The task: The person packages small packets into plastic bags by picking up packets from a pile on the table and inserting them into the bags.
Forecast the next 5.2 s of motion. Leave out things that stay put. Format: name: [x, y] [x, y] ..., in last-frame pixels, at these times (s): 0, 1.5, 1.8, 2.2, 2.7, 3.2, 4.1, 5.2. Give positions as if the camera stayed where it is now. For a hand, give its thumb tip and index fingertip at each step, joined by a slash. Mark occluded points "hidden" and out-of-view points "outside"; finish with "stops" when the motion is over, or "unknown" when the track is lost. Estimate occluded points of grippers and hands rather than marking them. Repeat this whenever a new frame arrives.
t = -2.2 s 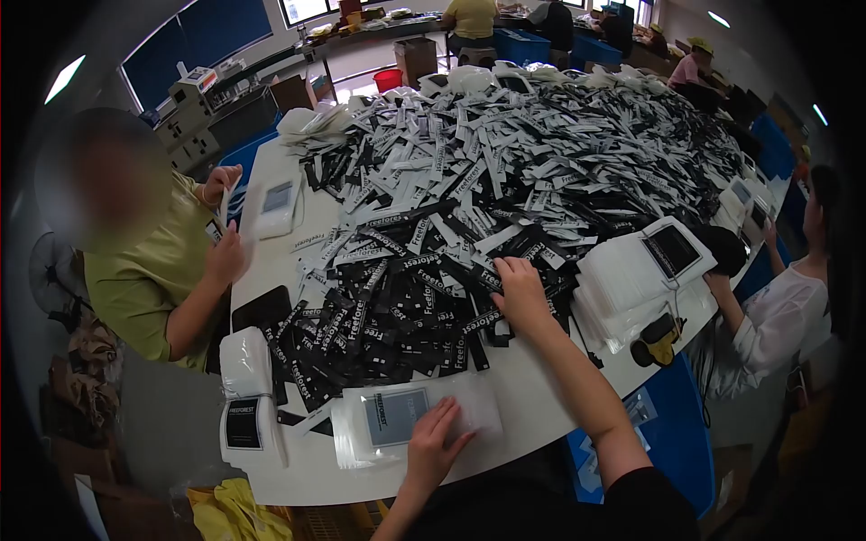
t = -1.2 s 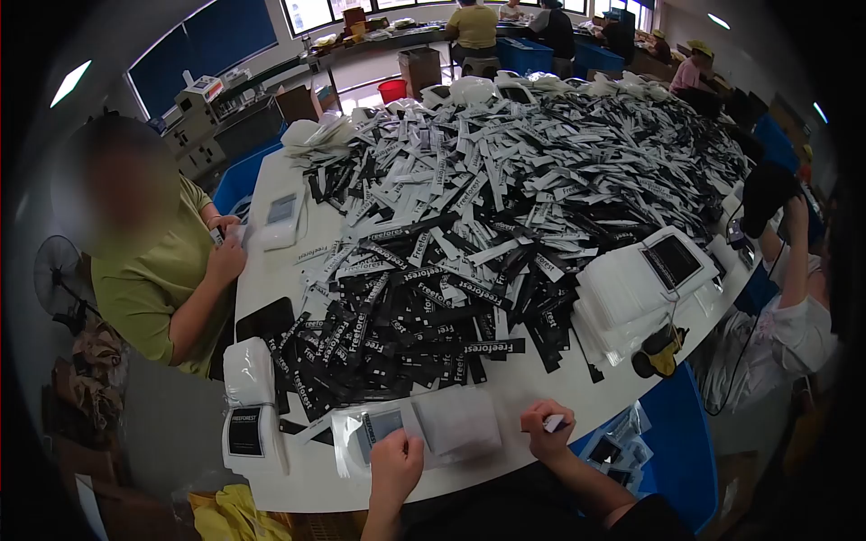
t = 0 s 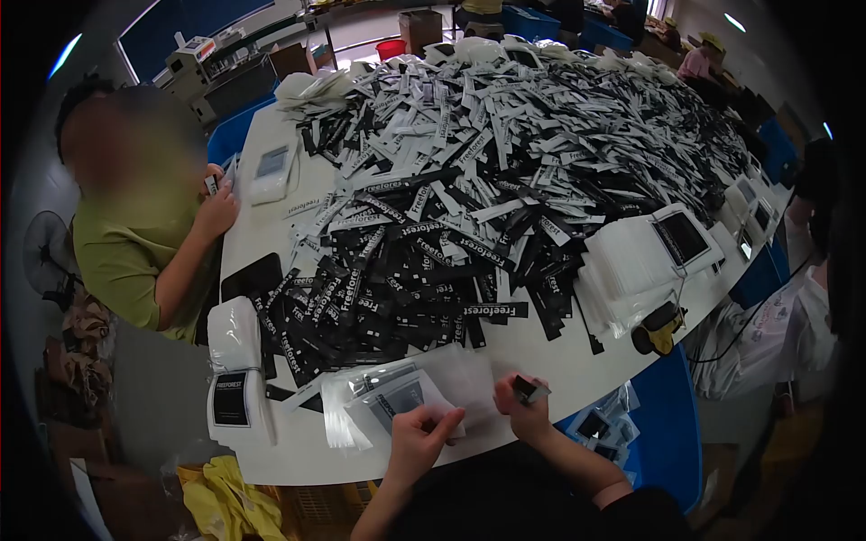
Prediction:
clear plastic bag with label: [413, 404] [458, 412] [459, 404] [456, 412] [449, 433] [462, 447] hidden hidden
black and white packet pair: [528, 390] [552, 384] [547, 369] [530, 371] [485, 388] hidden hidden hidden
clear plastic bag with label: hidden [420, 378] [420, 378] [420, 378] [420, 378] [420, 378] [420, 378] [442, 387]
left hand: [460, 414]/[457, 422] [483, 433]/[444, 381] [483, 427]/[447, 372] [478, 431]/[446, 377] [431, 415]/[429, 404] [451, 438]/[442, 431] [472, 410]/[458, 378] [433, 405]/[423, 414]
right hand: [492, 388]/[497, 396] [512, 399]/[515, 387] [541, 362]/[528, 347] [558, 346]/[527, 345] [493, 384]/[482, 366] [476, 430]/[466, 423] [475, 329]/[469, 303] [539, 358]/[536, 367]

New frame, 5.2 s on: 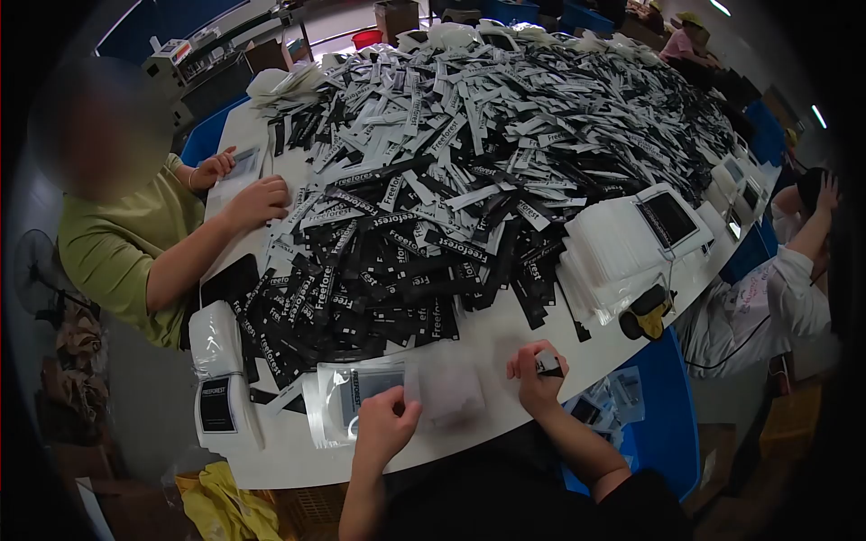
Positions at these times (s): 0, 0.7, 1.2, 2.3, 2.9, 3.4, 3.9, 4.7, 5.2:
clear plastic bag with label: [413, 388] [381, 413] [373, 418] [426, 429] [412, 437] [422, 449] [449, 469] [564, 404] hidden
black and white packet pair: [547, 364] [441, 406] [456, 427] [486, 386] [478, 400] [446, 414] hidden hidden hidden
left hand: [414, 403]/[405, 411] [440, 418]/[437, 417] [429, 431]/[418, 428] [462, 430]/[421, 397] [457, 436]/[417, 413] [415, 421]/[414, 417] [452, 459]/[446, 445] [430, 388]/[442, 385] [443, 410]/[431, 381]
right hand: [521, 349]/[519, 359] [430, 421]/[420, 401] [447, 423]/[426, 404] [513, 368]/[471, 355] [462, 405]/[443, 400] [467, 401]/[452, 375] [474, 443]/[457, 436] [516, 385]/[508, 370] [461, 260]/[451, 233]

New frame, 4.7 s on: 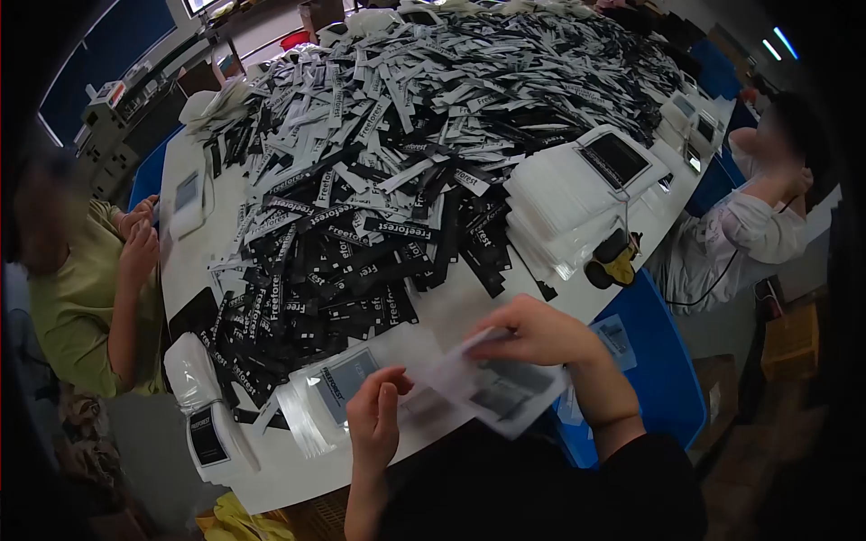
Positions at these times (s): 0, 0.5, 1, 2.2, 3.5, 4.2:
clear plastic bag with label: [363, 376] [363, 376] [369, 386] [382, 400] [371, 456] [404, 411]
black and white packet pair: hidden hidden hidden [485, 351] [461, 426] [511, 349]
left hand: [389, 379]/[403, 373] [416, 397]/[396, 370] [396, 397]/[384, 375] [407, 399]/[408, 407] [425, 462]/[416, 463] [445, 415]/[409, 376]
right hand: [476, 360]/[466, 346] [404, 241]/[388, 216] [406, 199]/[400, 182] [458, 348]/[464, 359] [427, 443]/[392, 416] [480, 344]/[463, 331]

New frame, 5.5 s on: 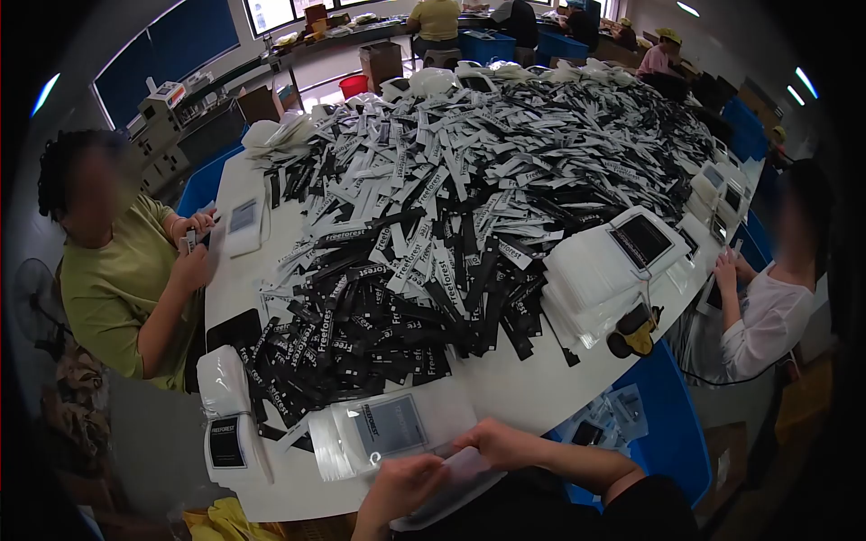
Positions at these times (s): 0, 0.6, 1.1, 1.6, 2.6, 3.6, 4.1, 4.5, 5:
clear plastic bag with label: [453, 484] [432, 459] [446, 453] hidden hidden hidden hidden hidden hidden
clear plastic bag with label: [406, 422] [406, 422] [406, 422] [406, 422] [418, 427] [358, 447] [360, 445] [435, 440] [419, 427]
black and white packet pair: hidden hidden hidden hidden [544, 384] [448, 428] [446, 449] [519, 402] [477, 399]
left hand: [449, 472]/[442, 467] [428, 460]/[423, 455] [415, 433]/[426, 443] [454, 439]/[434, 413] [416, 446]/[409, 457] [432, 456]/[420, 464] [401, 465]/[383, 467] [469, 466]/[422, 418] [460, 459]/[411, 408]
right hand: [465, 465]/[453, 459] [460, 453]/[452, 445] [443, 435]/[438, 431] [449, 338]/[452, 305] [519, 370]/[520, 376] [436, 456]/[421, 444] [443, 452]/[420, 435] [487, 412]/[483, 406] [462, 398]/[443, 399]

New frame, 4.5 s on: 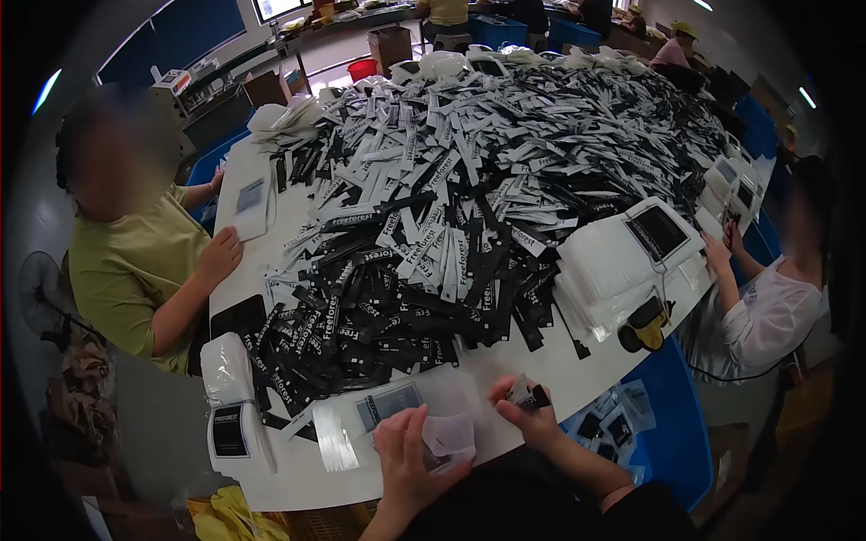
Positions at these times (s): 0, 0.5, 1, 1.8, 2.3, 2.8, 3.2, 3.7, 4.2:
clear plastic bag with label: [444, 441] [428, 429] [418, 435] [432, 467] [439, 450] hidden hidden hidden hidden
black and white packet pair: [529, 396] [486, 393] [498, 391] hidden hidden hidden hidden hidden hidden
clear plastic bag with label: [403, 402] [403, 402] [403, 402] [403, 402] [403, 402] [403, 402] [409, 407] [410, 411] [422, 418]
black and white packet pair: hidden hidden hidden hidden hidden hidden [469, 264] [478, 269] [548, 394]
left hand: [476, 460]/[428, 411] [466, 452]/[417, 400] [462, 453]/[414, 400] [426, 451]/[426, 447] [443, 445]/[434, 441] [461, 434]/[446, 401] [414, 427]/[408, 411] [402, 416]/[401, 413] [421, 435]/[414, 447]
right hand: [496, 405]/[492, 399] [471, 391]/[451, 391] [503, 376]/[489, 374] [455, 454]/[442, 451] [454, 446]/[445, 439] [463, 367]/[455, 339] [449, 259]/[460, 271] [461, 267]/[474, 279] [524, 379]/[522, 391]

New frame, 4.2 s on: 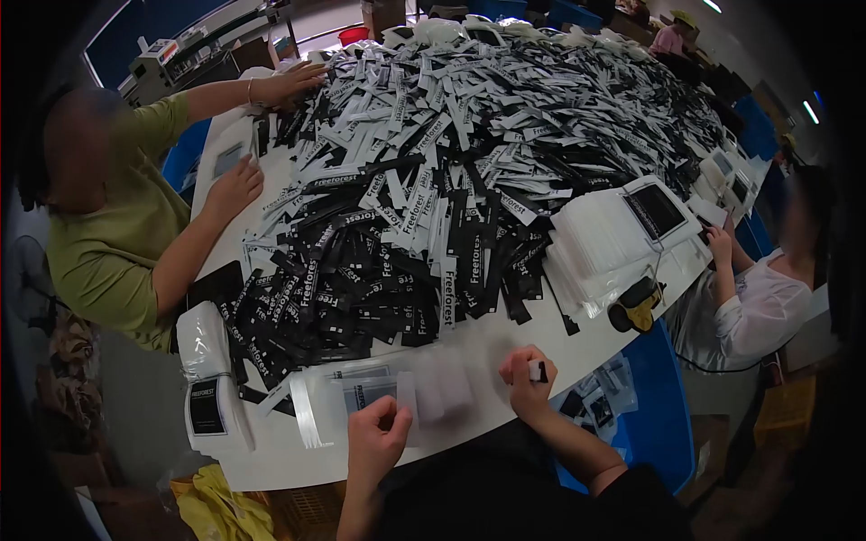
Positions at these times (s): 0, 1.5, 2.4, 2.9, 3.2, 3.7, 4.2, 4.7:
clear plastic bag with label: [406, 394] [324, 446] [407, 431] [404, 436] [416, 455] [430, 457] [418, 432] [519, 392]
black and white packet pair: [537, 371] [434, 440] [465, 383] [449, 398] hidden hidden hidden hidden
left hand: [404, 412]/[396, 424] [418, 464]/[408, 466] [451, 435]/[412, 380] [397, 420]/[396, 406] [410, 429]/[412, 422] [432, 431]/[426, 424] [410, 427]/[402, 427] [431, 424]/[417, 399]
right hand: [513, 353]/[510, 366] [423, 454]/[413, 430] [466, 370]/[437, 370] [454, 384]/[443, 366] [460, 433]/[440, 424] [445, 435]/[441, 430] [458, 414]/[437, 402] [531, 411]/[517, 389]

